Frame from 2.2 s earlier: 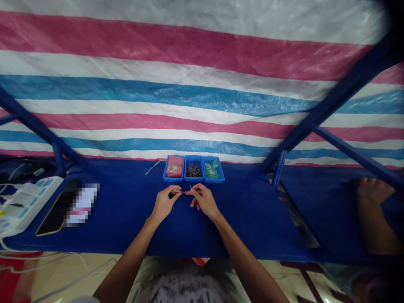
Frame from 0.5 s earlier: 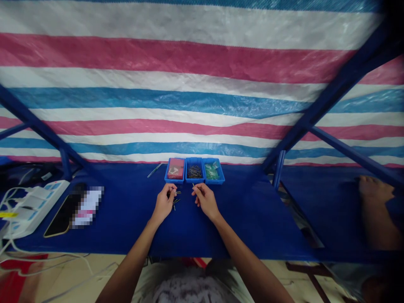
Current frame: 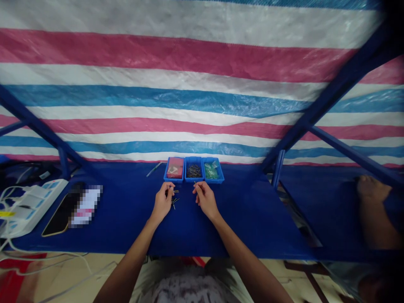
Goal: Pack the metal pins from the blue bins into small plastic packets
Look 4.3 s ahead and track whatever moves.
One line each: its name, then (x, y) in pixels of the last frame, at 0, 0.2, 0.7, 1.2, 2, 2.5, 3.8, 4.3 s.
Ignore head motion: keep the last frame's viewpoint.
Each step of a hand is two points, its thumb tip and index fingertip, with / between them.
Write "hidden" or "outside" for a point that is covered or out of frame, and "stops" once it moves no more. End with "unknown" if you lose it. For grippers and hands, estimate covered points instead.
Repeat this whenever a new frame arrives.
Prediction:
thin metal pin: (194, 183) (192, 186) (196, 184) (197, 181) (181, 191) (180, 191) (187, 189) (194, 186)
left hand: (172, 187)/(174, 187) (172, 186)/(174, 187) (171, 186)/(173, 186) (172, 187)/(174, 186) (179, 191)/(180, 187) (179, 192)/(180, 188) (180, 191)/(181, 194) (175, 189)/(177, 192)
right hand: (196, 185)/(195, 187) (194, 188)/(194, 189) (197, 184)/(195, 187) (196, 178)/(196, 186) (182, 193)/(181, 195) (181, 194)/(181, 196) (189, 188)/(189, 189) (195, 183)/(194, 187)

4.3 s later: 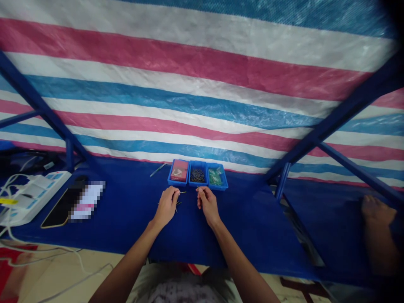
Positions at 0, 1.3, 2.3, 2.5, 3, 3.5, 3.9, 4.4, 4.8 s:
thin metal pin: (198, 190) (195, 189) (196, 188) (198, 189) (196, 189) (201, 180) (186, 196) (198, 191) (198, 187)
right hand: (200, 188)/(197, 191) (197, 191)/(196, 191) (198, 191)/(198, 190) (201, 189)/(199, 189) (199, 191)/(198, 190) (201, 182)/(201, 177) (188, 197)/(187, 197) (201, 188)/(199, 191) (198, 191)/(198, 186)

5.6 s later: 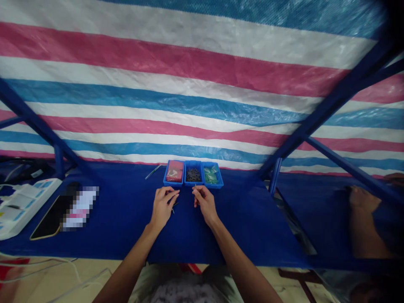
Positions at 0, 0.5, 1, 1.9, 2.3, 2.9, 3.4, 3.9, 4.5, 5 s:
right hand: (195, 189)/(193, 190) (196, 188)/(195, 189) (196, 189)/(194, 190) (194, 190)/(193, 191) (192, 191)/(193, 192) (198, 187)/(195, 189) (192, 192)/(194, 193) (197, 189)/(196, 190) (198, 188)/(195, 189) (198, 181)/(196, 185)

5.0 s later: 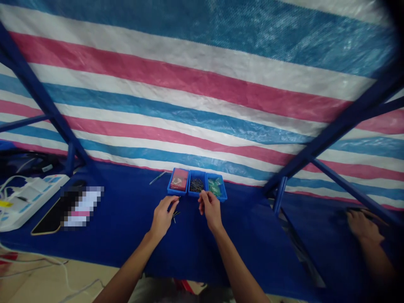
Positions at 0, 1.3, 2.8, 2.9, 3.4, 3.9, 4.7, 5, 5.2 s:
thin metal pin: (201, 194) (202, 199) (202, 199) (202, 197) (197, 199) (203, 197) (189, 203) (182, 204) (185, 202)
small bunch of dark metal pins: (175, 216) (175, 216) (173, 208) (173, 208) (173, 207) (173, 207) (178, 208) (179, 211) (180, 212)
left hand: (177, 202)/(179, 198) (179, 217)/(172, 202) (177, 207)/(176, 206) (177, 207)/(176, 206) (177, 207)/(177, 206) (178, 207)/(177, 206) (178, 207)/(177, 208) (179, 208)/(180, 207) (182, 211)/(183, 207)
right hand: (203, 191)/(200, 195) (203, 198)/(202, 200) (202, 199)/(198, 200) (203, 199)/(199, 199) (198, 201)/(198, 203) (204, 198)/(200, 204) (191, 205)/(188, 202) (185, 209)/(181, 204) (186, 208)/(182, 209)

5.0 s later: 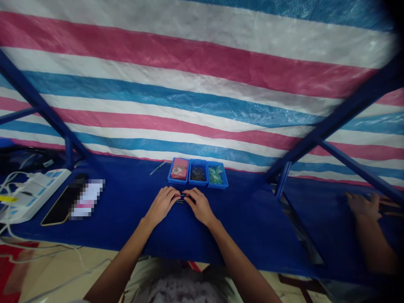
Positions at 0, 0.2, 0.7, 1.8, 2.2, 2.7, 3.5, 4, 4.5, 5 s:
thin metal pin: (182, 193) (185, 191) (192, 187) (197, 187) (203, 182) (204, 184) (203, 183) (203, 181) (198, 188) (192, 195)
right hand: (186, 197)/(181, 193) (187, 196)/(183, 197) (196, 190)/(198, 193) (199, 189)/(199, 190) (204, 186)/(201, 186) (201, 187)/(204, 190) (203, 186)/(201, 188) (204, 182)/(202, 187) (186, 198)/(185, 198) (197, 189)/(198, 192)

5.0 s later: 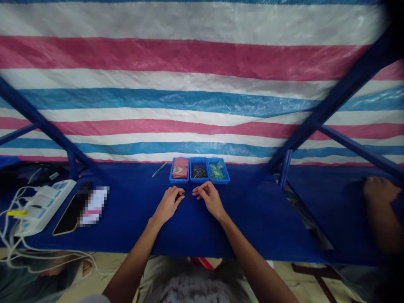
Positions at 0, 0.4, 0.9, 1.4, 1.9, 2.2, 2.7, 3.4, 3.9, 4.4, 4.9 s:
thin metal pin: (194, 193) (201, 183) (202, 185) (202, 186) (201, 185) (200, 185) (197, 186) (198, 186) (196, 189) (200, 185) (203, 184)

